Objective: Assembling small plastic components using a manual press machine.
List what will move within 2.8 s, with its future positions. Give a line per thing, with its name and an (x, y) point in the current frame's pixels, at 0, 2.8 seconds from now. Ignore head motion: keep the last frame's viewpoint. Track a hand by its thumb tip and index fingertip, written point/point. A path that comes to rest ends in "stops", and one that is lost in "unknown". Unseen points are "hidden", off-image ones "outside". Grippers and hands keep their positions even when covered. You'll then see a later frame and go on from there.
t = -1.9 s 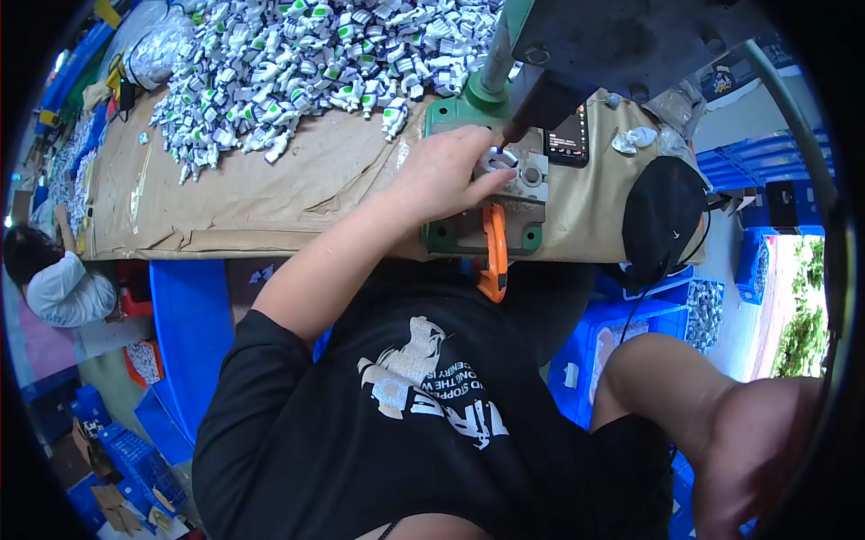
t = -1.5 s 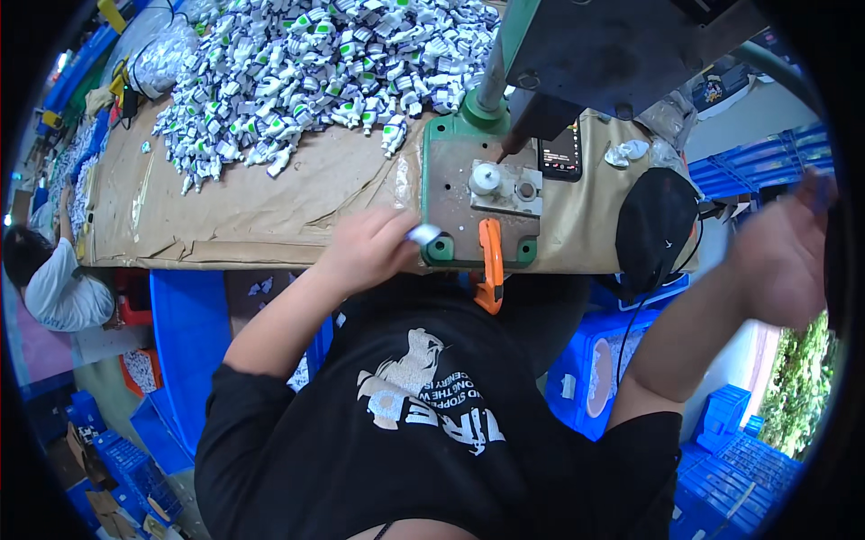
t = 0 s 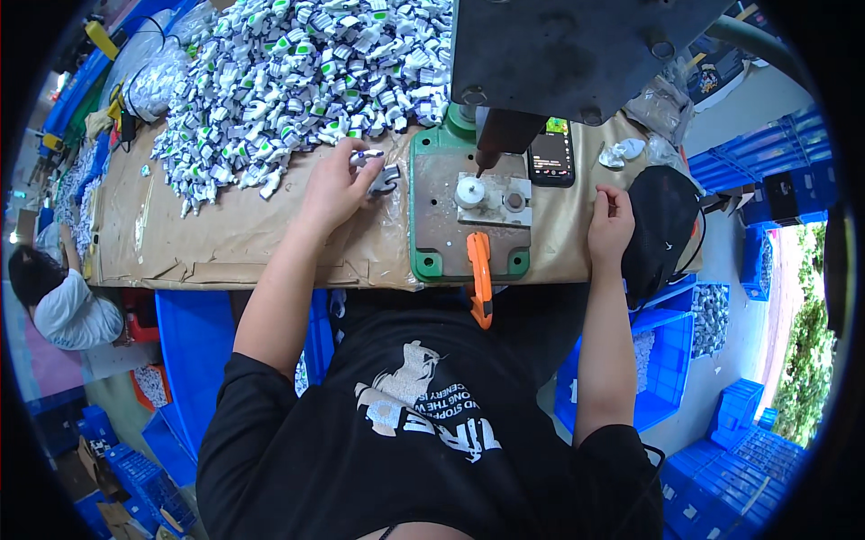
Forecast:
small white and purple plastic part: (362, 159) (384, 247)
left hand: (376, 158)/(362, 152) (375, 251)/(380, 234)

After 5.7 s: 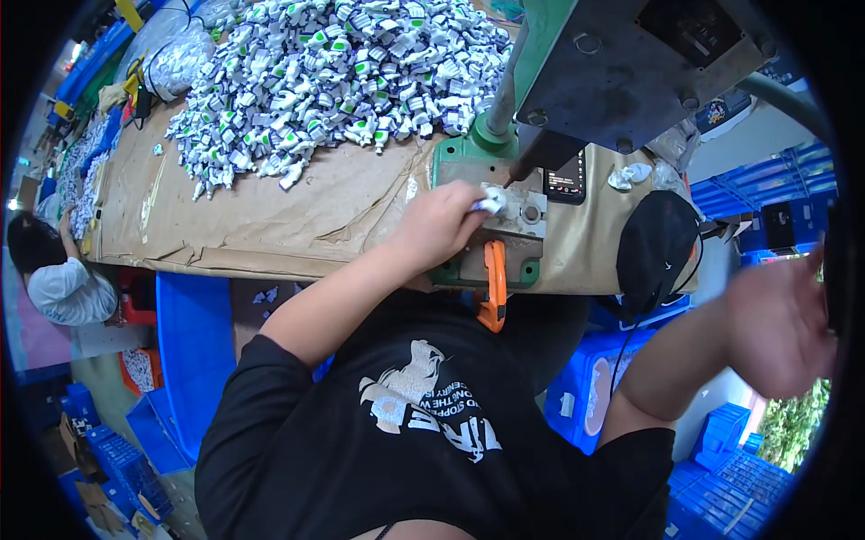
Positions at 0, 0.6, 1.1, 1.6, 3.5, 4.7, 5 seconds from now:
gray-green press lever: (787, 103) (770, 99) stops
small white and purple plastic part: hidden hidden (381, 133) (459, 174) (363, 276) hidden hidden
small white and purple plastic part: hidden hidden hidden hidden hidden (390, 162) (405, 195)
left hand: (483, 218)/(485, 195) (306, 309)/(303, 297) (385, 146)/(374, 127) (470, 176)/(460, 178) (366, 279)/(363, 265) (387, 169)/(375, 156) (389, 197)/(381, 187)

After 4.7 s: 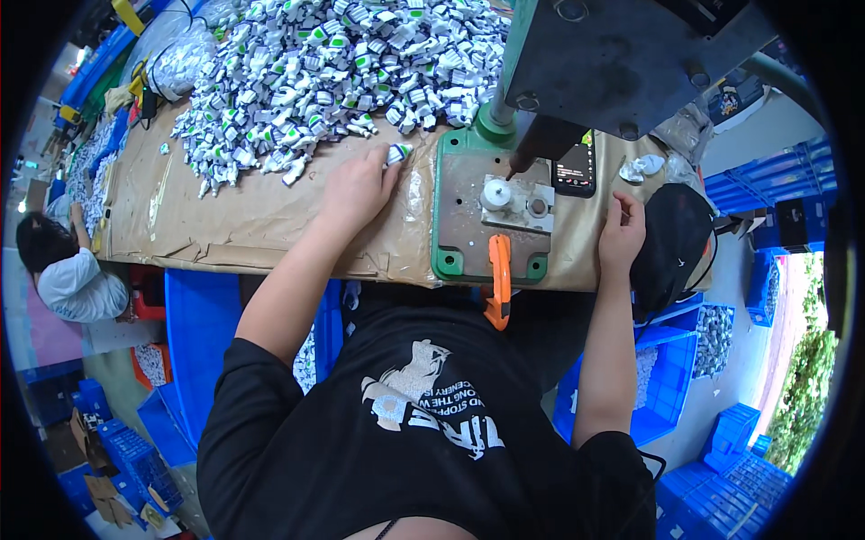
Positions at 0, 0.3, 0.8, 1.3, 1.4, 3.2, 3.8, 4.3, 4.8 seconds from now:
small white and purple plastic part: (397, 154) (412, 188) (424, 199) (481, 166) (486, 169) (486, 211) hidden hidden hidden
left hand: (393, 161)/(382, 148) (396, 190)/(388, 179) (410, 204)/(414, 189) (497, 168)/(487, 166) (504, 175)/(491, 175) (463, 219)/(475, 201) (322, 287)/(323, 274) (412, 139)/(401, 129) (405, 151)/(418, 131)
right hand: (616, 200)/(616, 193) (593, 198)/(603, 181) (592, 197)/(611, 176) (582, 198)/(601, 182) (582, 198)/(601, 182) (810, 283)/(816, 222) (587, 181)/(596, 165) (594, 185)/(608, 164) (588, 186)/(599, 170)

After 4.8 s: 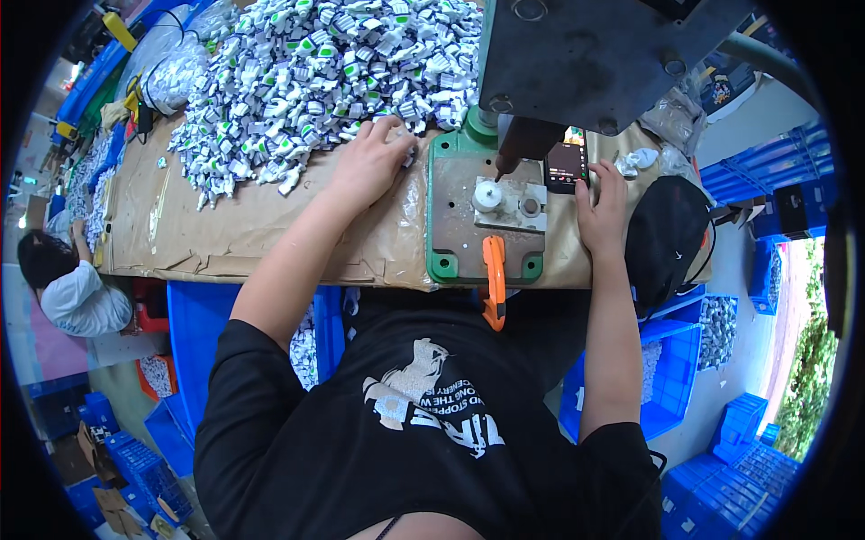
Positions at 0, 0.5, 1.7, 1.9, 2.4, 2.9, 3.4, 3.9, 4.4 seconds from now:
small white and purple plastic part: (403, 140) (464, 169) (506, 187) (505, 187) (506, 185) (463, 221) hidden hidden hidden
left hand: (398, 156)/(410, 136) (470, 173)/(459, 168) (503, 193)/(485, 187) (502, 193)/(486, 186) (501, 190)/(487, 184) (451, 232)/(449, 218) (307, 307)/(301, 305) (389, 143)/(380, 116) (367, 160)/(376, 140)

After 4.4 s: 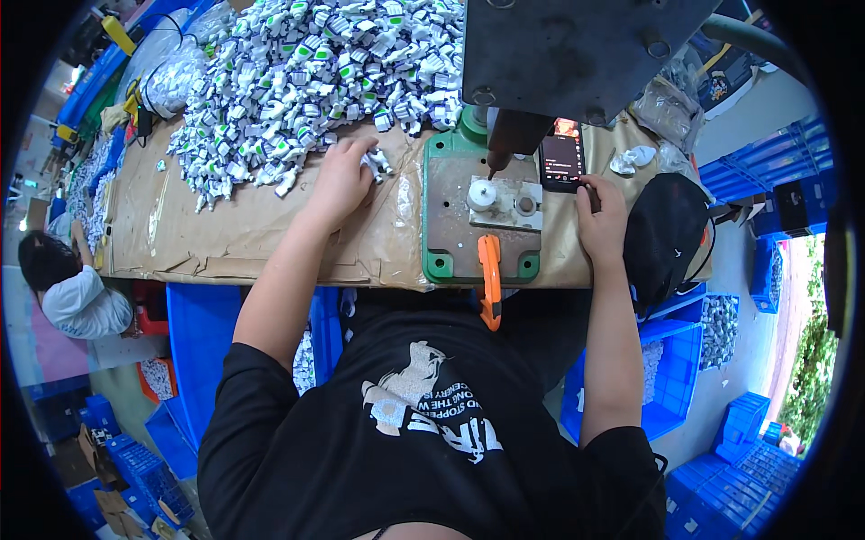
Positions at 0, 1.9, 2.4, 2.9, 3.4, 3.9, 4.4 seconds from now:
small white and purple plastic part: (369, 163) (504, 187) (501, 185) (482, 217) hidden hidden hidden
small white and purple plastic part: (383, 163) (383, 163) (383, 163) (383, 163) (383, 163) (385, 146) (466, 166)
left hand: (364, 161)/(372, 141) (500, 195)/(489, 185) (494, 195)/(478, 189) (466, 225)/(469, 206) (298, 326)/(298, 321) (395, 144)/(372, 148) (474, 168)/(465, 168)

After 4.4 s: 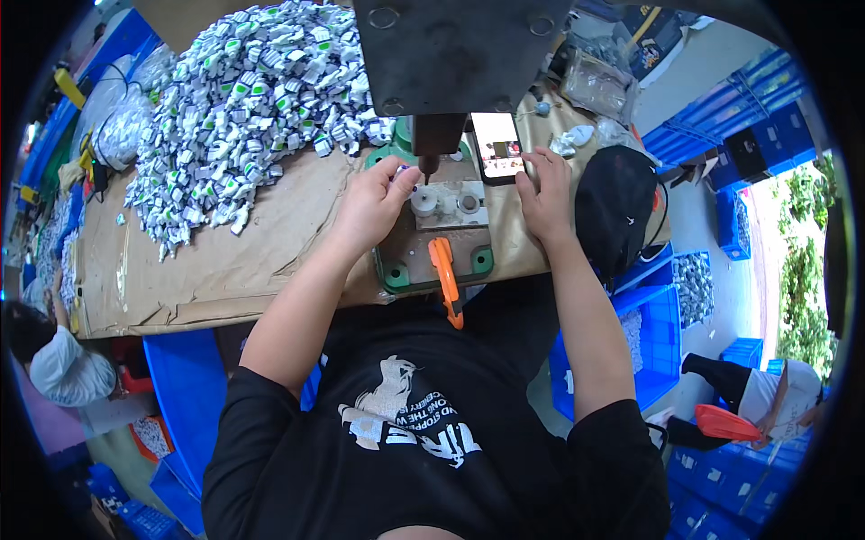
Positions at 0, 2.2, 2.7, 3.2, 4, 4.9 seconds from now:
small white and purple plastic part: (404, 174) (407, 223) hidden hidden hidden hidden
small white and purple plastic part: hidden hidden hidden hidden (331, 167) (384, 209)
left hand: (415, 176)/(408, 178) (409, 232)/(408, 217) (271, 356)/(275, 354) (337, 155)/(326, 134) (334, 177)/(320, 171) (377, 175)/(387, 186)
right hand: (521, 174)/(528, 154) (727, 164)/(710, 110) (520, 162)/(523, 152) (515, 170)/(523, 145) (516, 174)/(524, 160) (518, 173)/(525, 163)

